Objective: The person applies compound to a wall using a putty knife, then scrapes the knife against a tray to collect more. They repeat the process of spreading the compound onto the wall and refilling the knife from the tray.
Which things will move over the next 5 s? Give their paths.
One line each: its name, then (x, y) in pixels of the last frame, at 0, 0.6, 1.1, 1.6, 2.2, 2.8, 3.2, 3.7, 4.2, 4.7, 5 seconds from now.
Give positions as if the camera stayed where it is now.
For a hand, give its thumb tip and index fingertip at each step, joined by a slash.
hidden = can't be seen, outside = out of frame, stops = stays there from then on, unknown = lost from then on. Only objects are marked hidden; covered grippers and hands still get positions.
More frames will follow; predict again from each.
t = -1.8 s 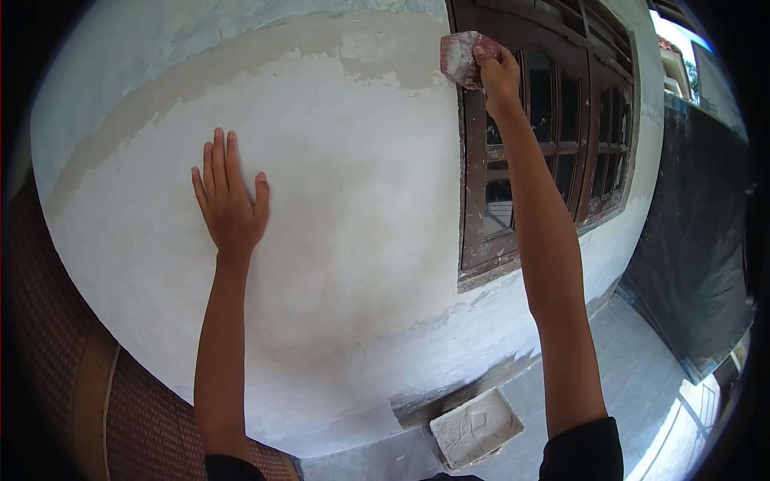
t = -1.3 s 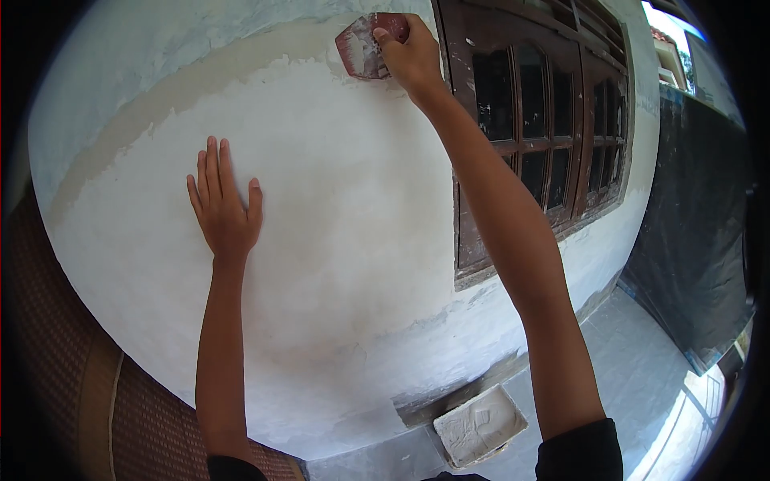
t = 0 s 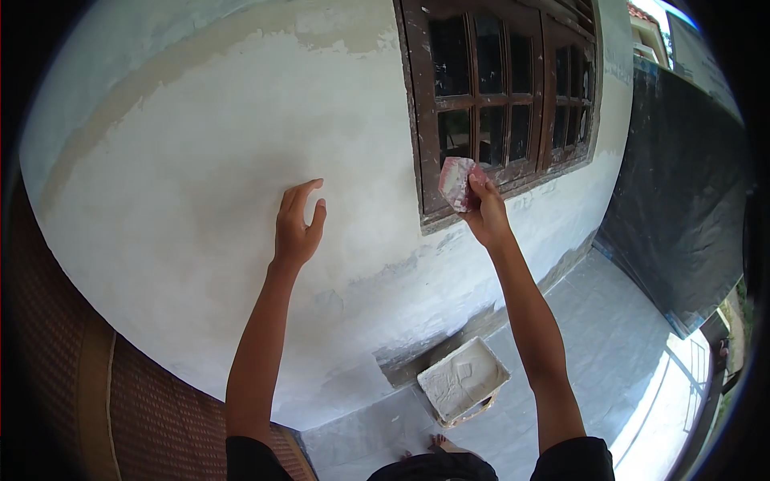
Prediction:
red plastic putty knife: (460, 183) (479, 324) (477, 383) (467, 378) (462, 388) (461, 398) (460, 401) (459, 402) (459, 403) (455, 382) (445, 351)
left hand: (320, 202)/(320, 182) (406, 335)/(405, 324) (428, 396)/(425, 389) (434, 408)/(427, 399) (436, 407)/(427, 400) (436, 409)/(428, 401) (436, 409)/(428, 401) (435, 409)/(428, 401) (433, 410)/(427, 402) (414, 390)/(412, 382) (385, 353)/(384, 341)
right hand: (473, 176)/(467, 167) (489, 319)/(485, 315) (480, 380)/(484, 377) (472, 376)/(469, 376) (468, 384)/(462, 383) (467, 395)/(459, 396) (460, 400)/(455, 398) (457, 401)/(454, 398) (456, 402)/(453, 400) (457, 375)/(450, 375) (453, 348)/(445, 340)

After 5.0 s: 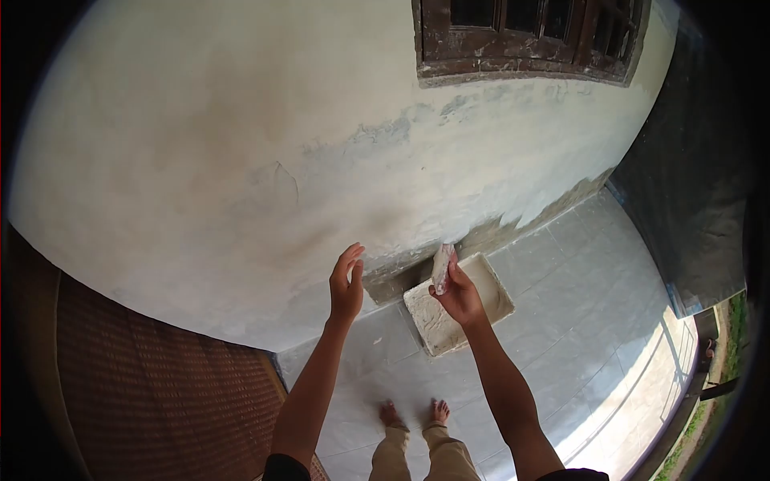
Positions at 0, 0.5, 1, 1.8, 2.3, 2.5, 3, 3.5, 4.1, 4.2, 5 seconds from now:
red plastic putty knife: (443, 267) (307, 17) hidden hidden hidden hidden hidden hidden hidden hidden hidden
left hand: (358, 263)/(358, 245) (126, 117)/(127, 85) unknown
right hand: (456, 265)/(444, 252) (331, 12)/(322, 8) unknown

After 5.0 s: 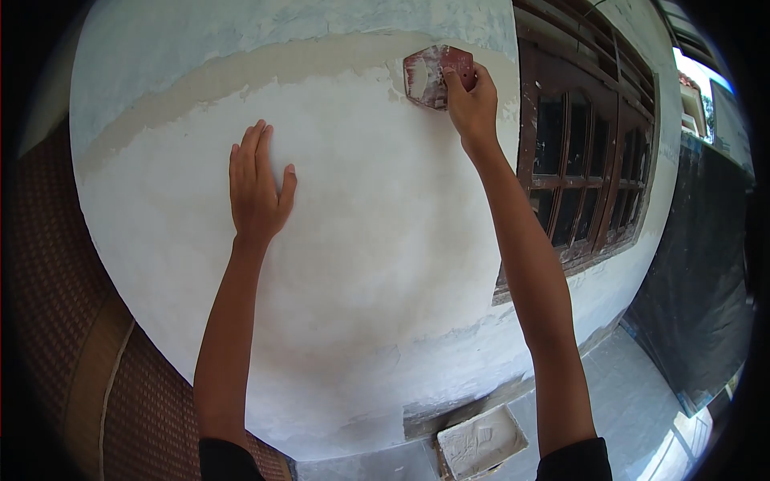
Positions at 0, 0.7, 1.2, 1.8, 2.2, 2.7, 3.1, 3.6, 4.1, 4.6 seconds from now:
red plastic putty knife: (434, 76) (464, 81) (463, 80) (482, 83) (416, 64) (432, 65) (480, 78) (485, 85) (474, 79) (451, 71)
right hand: (447, 70)/(457, 66) (471, 77)/(479, 77) (470, 75)/(479, 75) (490, 79)/(499, 81) (431, 55)/(443, 53) (446, 60)/(455, 60) (490, 70)/(496, 74) (491, 79)/(496, 81) (483, 74)/(489, 76) (464, 69)/(473, 68)

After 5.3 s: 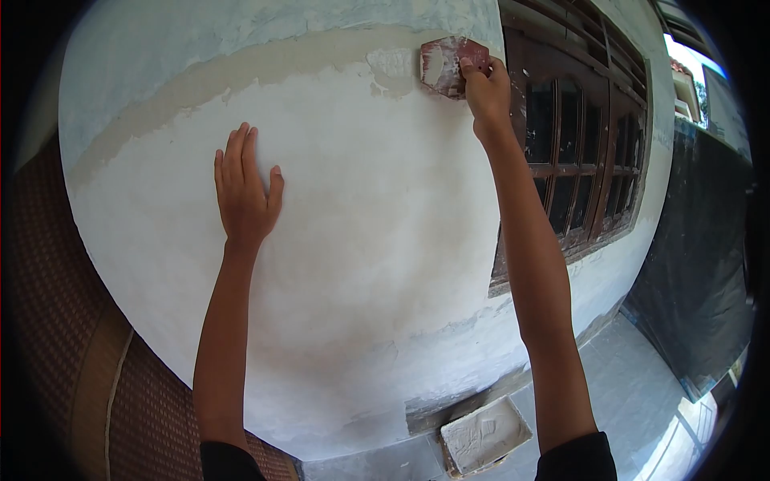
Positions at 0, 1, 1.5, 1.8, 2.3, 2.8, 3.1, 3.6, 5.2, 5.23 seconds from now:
red plastic putty knife: (451, 66) (457, 72) (439, 69) (430, 63) (455, 64) (438, 65) (393, 62) (405, 62) (462, 68) (472, 71)
right hand: (463, 60)/(468, 59) (466, 66)/(474, 65) (451, 65)/(458, 62) (441, 57)/(449, 55) (466, 59)/(472, 57) (446, 58)/(454, 57) (407, 55)/(420, 53) (417, 55)/(431, 53) (471, 65)/(480, 63) (478, 67)/(486, 65)

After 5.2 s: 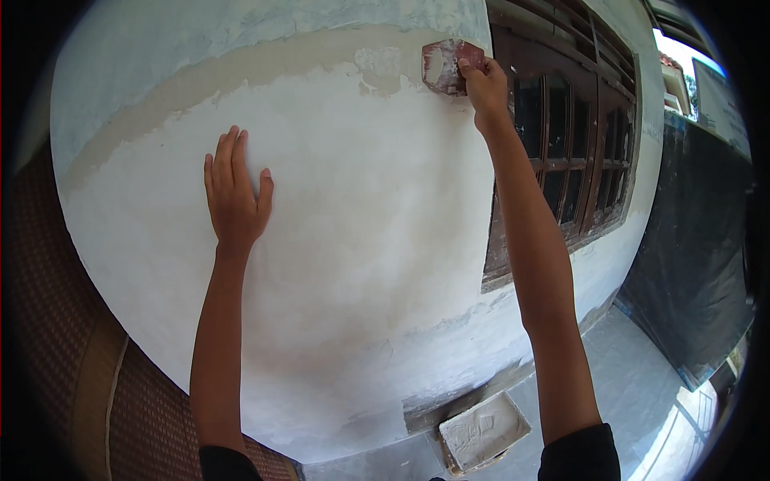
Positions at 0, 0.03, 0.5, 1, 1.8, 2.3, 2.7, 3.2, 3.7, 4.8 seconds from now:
red plastic putty knife: (450, 66) (460, 68) (473, 71) (439, 70) (435, 65) (442, 69) (451, 91) (510, 262) (520, 382) (491, 429)
right hand: (459, 63)/(467, 61) (465, 65)/(474, 62) (479, 66)/(485, 65) (448, 64)/(455, 63) (445, 58)/(452, 56) (450, 61)/(454, 60) (461, 85)/(464, 85) (523, 261)/(522, 252) (527, 379)/(525, 375) (496, 427)/(494, 425)

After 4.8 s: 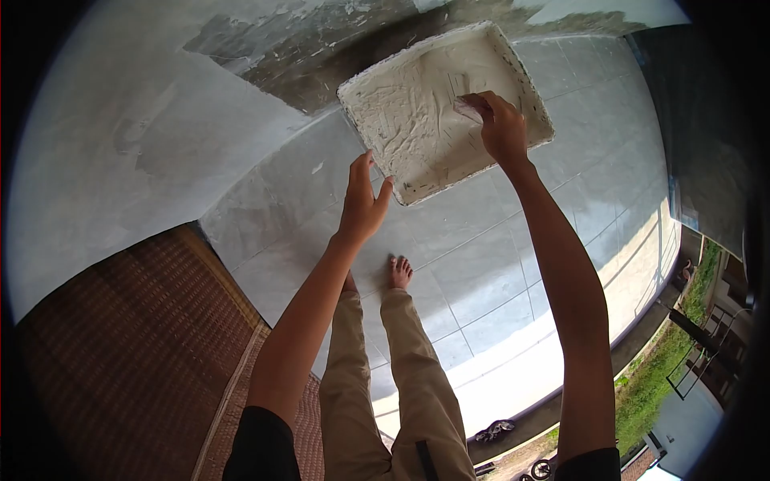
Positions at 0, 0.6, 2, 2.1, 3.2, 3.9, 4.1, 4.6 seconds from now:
red plastic putty knife: (468, 108) (461, 124) (464, 150) (464, 150) (475, 157) (465, 133) (471, 91) hidden
left hand: (389, 179)/(372, 151) (386, 178)/(370, 151) (387, 182)/(371, 152) (387, 182)/(371, 153) (389, 185)/(372, 155) (333, 158)/(320, 122) (191, 104)/(179, 52) unknown
right hand: (480, 106)/(475, 100) (471, 115)/(464, 114) (464, 146)/(454, 137) (464, 145)/(454, 137) (472, 145)/(465, 138) (474, 119)/(451, 112) (501, 77)/(463, 47) unknown

